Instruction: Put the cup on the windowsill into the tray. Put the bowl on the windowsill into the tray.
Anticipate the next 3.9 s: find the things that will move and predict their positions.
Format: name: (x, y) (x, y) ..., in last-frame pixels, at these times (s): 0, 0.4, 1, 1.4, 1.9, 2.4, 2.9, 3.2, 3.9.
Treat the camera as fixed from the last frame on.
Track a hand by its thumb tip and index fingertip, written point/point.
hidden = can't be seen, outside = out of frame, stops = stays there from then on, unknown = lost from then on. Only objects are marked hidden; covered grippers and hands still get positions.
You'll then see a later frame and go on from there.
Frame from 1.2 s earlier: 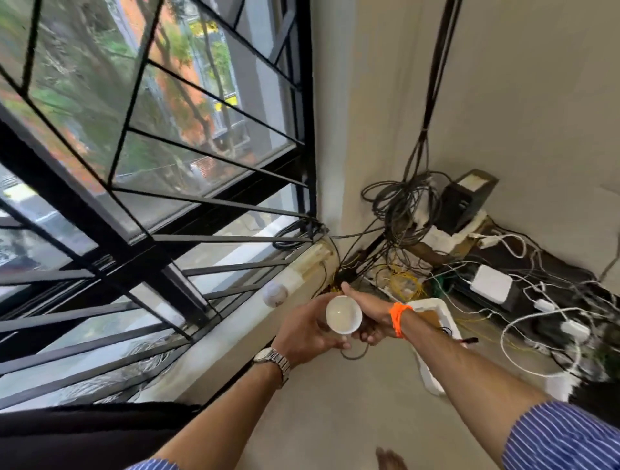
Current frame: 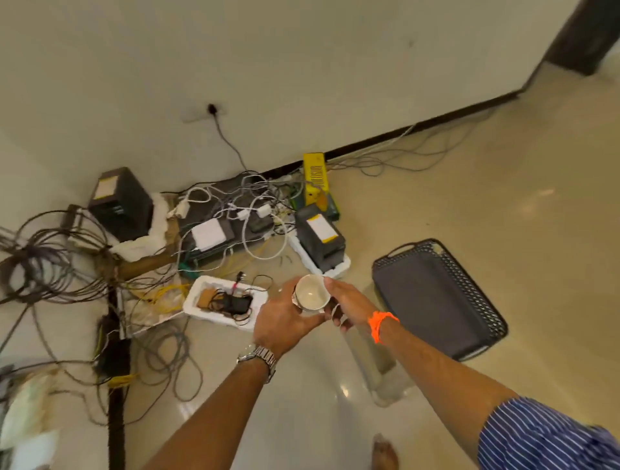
small white cup: (311, 293) (419, 299) (446, 328) (444, 338) (440, 339) (441, 338) (441, 338) (441, 338) hidden
left hand: (333, 313)/(309, 278) (440, 321)/(421, 284) (460, 350)/(444, 318) (452, 353)/(439, 326) (445, 356)/(435, 325) (442, 357)/(430, 320) (406, 317)/(385, 282) (321, 296)/(297, 267) (52, 404)/(0, 400)
right hand: (325, 278)/(317, 295) (431, 289)/(418, 301) (457, 321)/(447, 322) (452, 331)/(442, 334) (448, 332)/(441, 341) (460, 327)/(461, 338) (423, 304)/(423, 298) (348, 292)/(350, 265) (89, 363)/(78, 331)

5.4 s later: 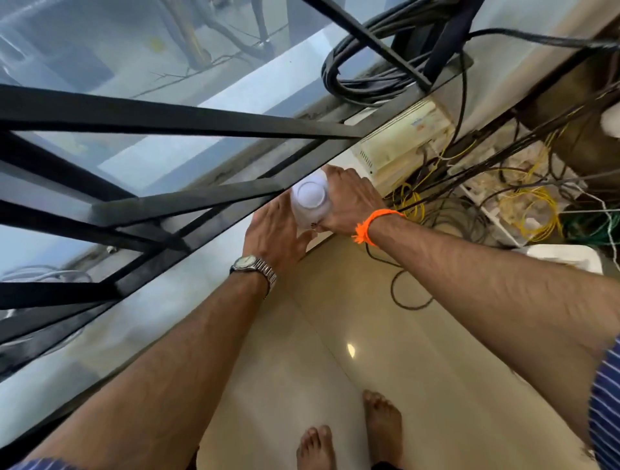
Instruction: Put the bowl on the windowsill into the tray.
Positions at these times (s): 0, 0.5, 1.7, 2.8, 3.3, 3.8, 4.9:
white bowl: (311, 199) (318, 201) (608, 295) hidden hidden hidden outside
left hand: (318, 226)/(295, 189) (320, 230)/(296, 188) outside/(500, 243) unknown
right hand: (313, 224)/(325, 169) (324, 235)/(325, 172) outside unknown

